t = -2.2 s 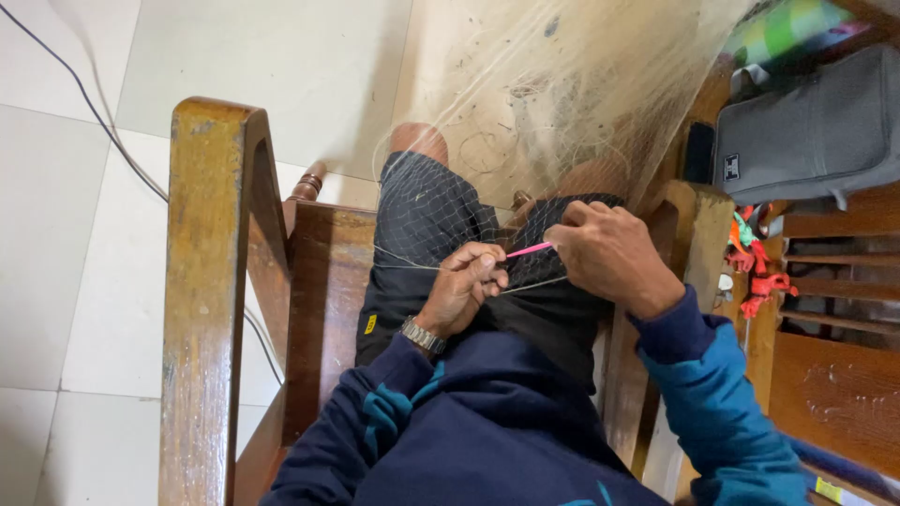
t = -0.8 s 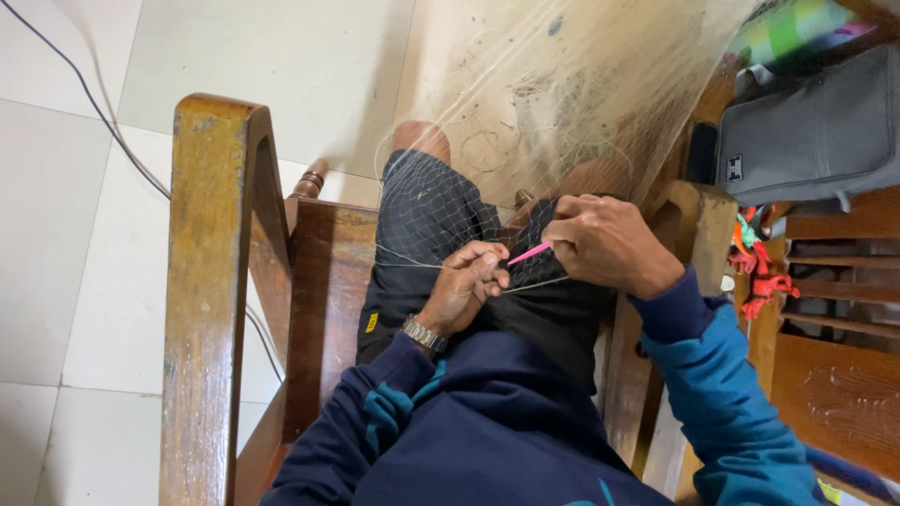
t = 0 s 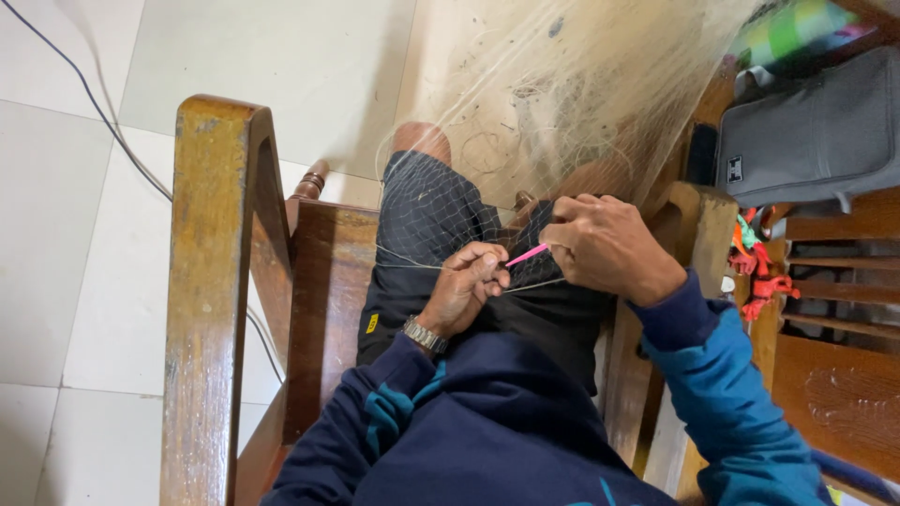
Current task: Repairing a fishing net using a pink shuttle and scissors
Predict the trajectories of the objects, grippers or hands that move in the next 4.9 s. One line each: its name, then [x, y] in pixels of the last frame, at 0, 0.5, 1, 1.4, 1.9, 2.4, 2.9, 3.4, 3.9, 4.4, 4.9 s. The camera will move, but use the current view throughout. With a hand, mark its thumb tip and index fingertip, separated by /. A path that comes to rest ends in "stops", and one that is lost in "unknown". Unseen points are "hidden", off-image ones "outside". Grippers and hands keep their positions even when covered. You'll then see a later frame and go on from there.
pink netting shuttle: [548, 246] [544, 248] [547, 249] [547, 252] [542, 252] [524, 286] [520, 298] [517, 304] [508, 294] [516, 267] [522, 270]
right hand: [557, 241]/[563, 250] [550, 223]/[558, 245] [544, 252]/[553, 258] [548, 254]/[558, 262] [541, 255]/[551, 262] [524, 289]/[520, 285] [519, 288]/[517, 281] [517, 290]/[514, 280] [506, 289]/[510, 285] [512, 266]/[515, 257] [529, 254]/[530, 256]

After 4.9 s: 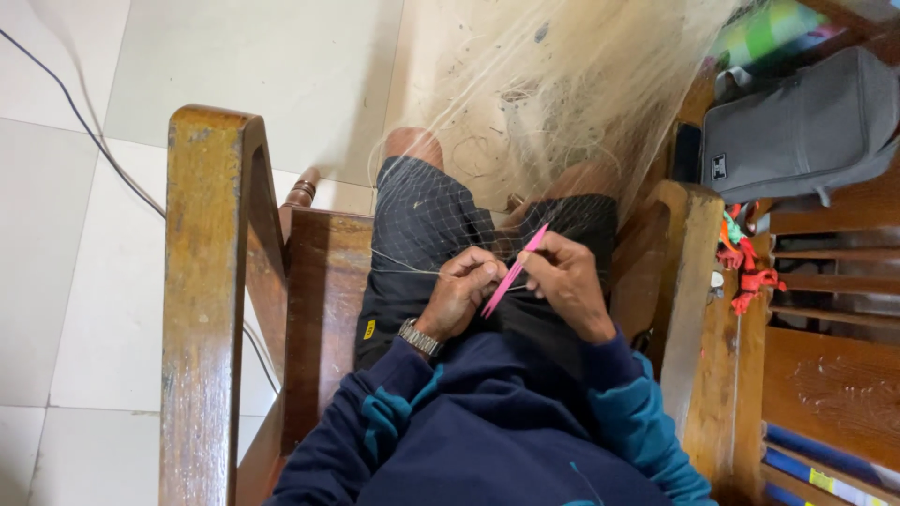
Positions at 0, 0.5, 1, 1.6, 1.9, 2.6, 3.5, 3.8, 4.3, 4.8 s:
pink netting shuttle: [515, 271] [502, 285] [508, 296] [504, 302] [507, 301] [523, 267] [651, 139] [634, 118] [540, 95] [535, 100]
right hand: [522, 255]/[523, 257] [506, 263]/[508, 244] [501, 286]/[535, 239] [496, 299]/[516, 269] [502, 296]/[510, 283] [526, 260]/[532, 256] [663, 125]/[667, 124] [641, 102]/[639, 95] [535, 87]/[521, 81] [528, 97]/[515, 96]

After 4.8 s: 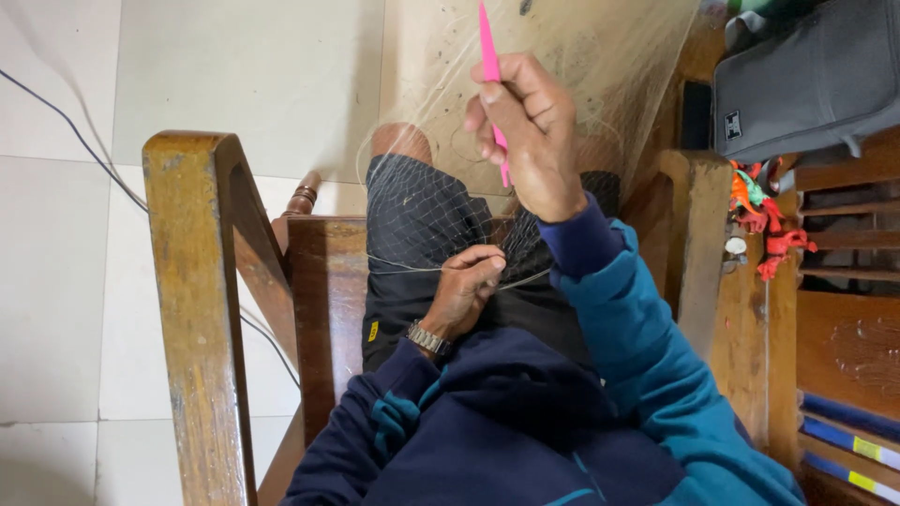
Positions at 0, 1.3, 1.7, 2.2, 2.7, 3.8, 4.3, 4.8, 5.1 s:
pink netting shuttle: [494, 90] [541, 254] [540, 264] [498, 250] [391, 408] [368, 414] [606, 95] [425, 172] [315, 311]
left hand: [503, 261]/[502, 258] [494, 261]/[495, 258] [496, 260]/[496, 255] [500, 261]/[498, 257] [500, 266]/[496, 268] [493, 272]/[492, 275] [489, 265]/[491, 266] [487, 272]/[490, 270] [481, 271]/[486, 275]
right hand: [485, 87]/[472, 88] [538, 260]/[530, 247] [535, 266]/[530, 254] [494, 256]/[490, 235] [408, 387]/[395, 395] [376, 411]/[368, 408] [603, 91]/[600, 90] [420, 182]/[410, 178] [322, 302]/[312, 310]

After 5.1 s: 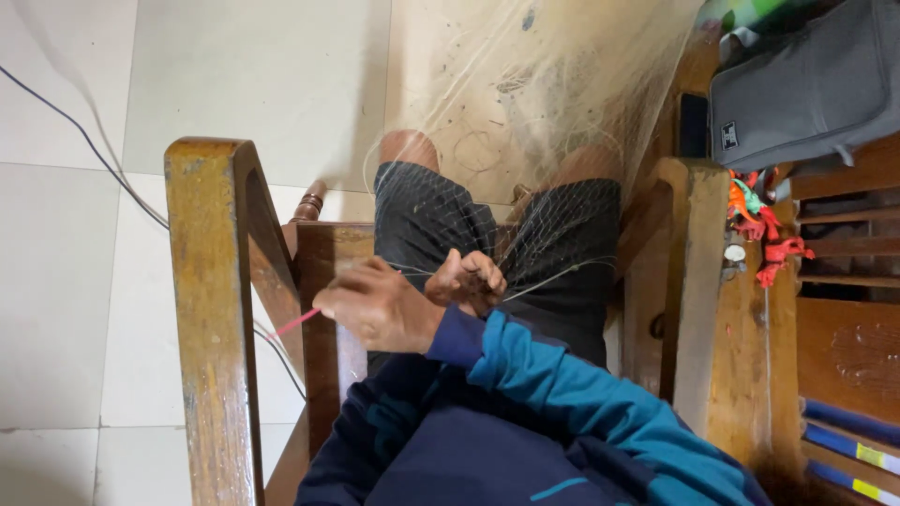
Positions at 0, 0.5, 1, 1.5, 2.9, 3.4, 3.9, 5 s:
pink netting shuttle: [323, 309] [412, 321] [547, 262] [516, 266] [588, 180] [543, 229] [530, 242] [407, 347]
left hand: [483, 275]/[487, 279] [479, 268]/[483, 272] [481, 258]/[481, 263] [488, 262]/[488, 265] [465, 257]/[465, 258] [464, 257]/[464, 259] [465, 255]/[463, 258] [479, 271]/[489, 256]
right hand: [331, 300]/[320, 308] [436, 314]/[415, 313] [551, 264]/[545, 260] [511, 268]/[509, 263] [584, 188]/[585, 182] [545, 232]/[546, 234] [524, 238]/[518, 239] [392, 362]/[385, 356]

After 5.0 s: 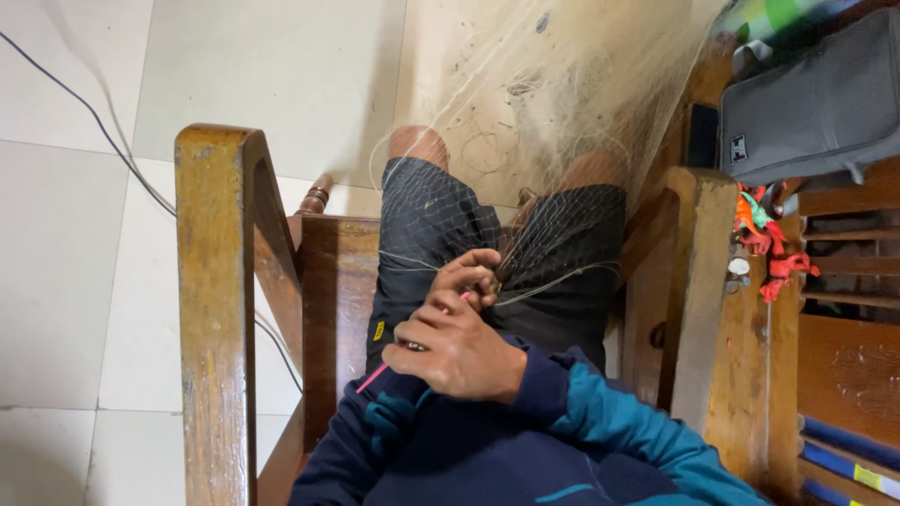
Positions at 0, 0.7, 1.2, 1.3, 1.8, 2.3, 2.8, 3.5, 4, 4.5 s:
pink netting shuttle: [411, 344] [387, 379] [385, 382] [383, 379] [373, 360] [415, 266] [517, 129] [532, 127] [522, 125] [503, 133]
translucent fishing net: [546, 149] [541, 147] [543, 147] [543, 147] [543, 146] [536, 144] [526, 143] [531, 142] [539, 139] [538, 139]
left hand: [484, 272]/[495, 257] [483, 263]/[488, 260] [484, 267]/[489, 257] [478, 256]/[481, 253] [482, 264]/[486, 258] [460, 243]/[459, 238] [458, 241]/[457, 239] [455, 239]/[452, 238] [448, 237]/[446, 239] [468, 251]/[468, 242]
right hand: [396, 359]/[389, 353] [377, 376]/[363, 392] [370, 383]/[361, 395] [368, 375]/[357, 391] [357, 369]/[350, 376] [421, 274]/[407, 255] [503, 127]/[507, 119] [521, 121]/[524, 117] [514, 119]/[514, 113] [495, 133]/[495, 124]

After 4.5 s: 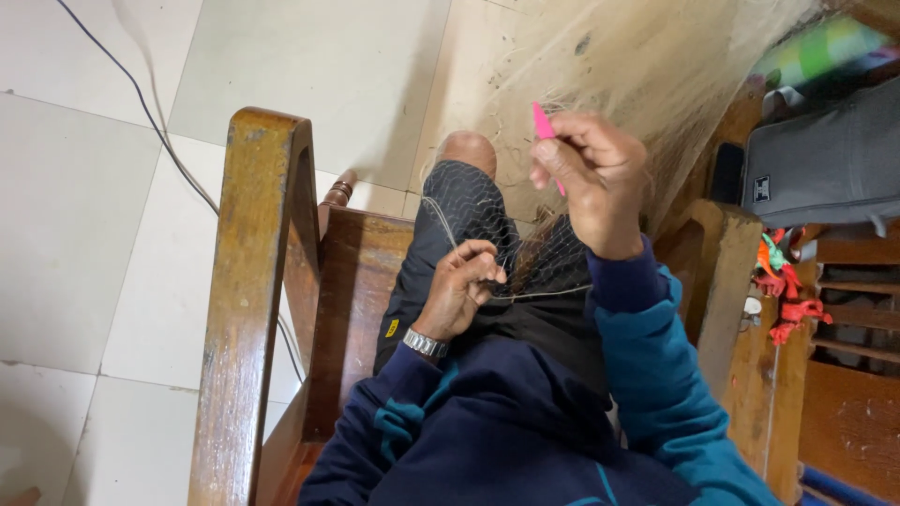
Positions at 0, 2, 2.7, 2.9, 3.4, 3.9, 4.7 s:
pink netting shuttle: [548, 146] [377, 369] [380, 332] [388, 357] [392, 373] [387, 367] [540, 240]
left hand: [491, 259]/[491, 250] [514, 291]/[516, 288] [523, 303]/[522, 297] [524, 303]/[524, 297] [518, 298]/[527, 292] [530, 306]/[524, 298] [519, 289]/[522, 289]
right hand: [541, 146]/[541, 137] [379, 360]/[369, 361] [372, 336]/[347, 346] [378, 359]/[357, 369] [387, 372]/[360, 383] [376, 360]/[356, 375] [508, 261]/[497, 248]

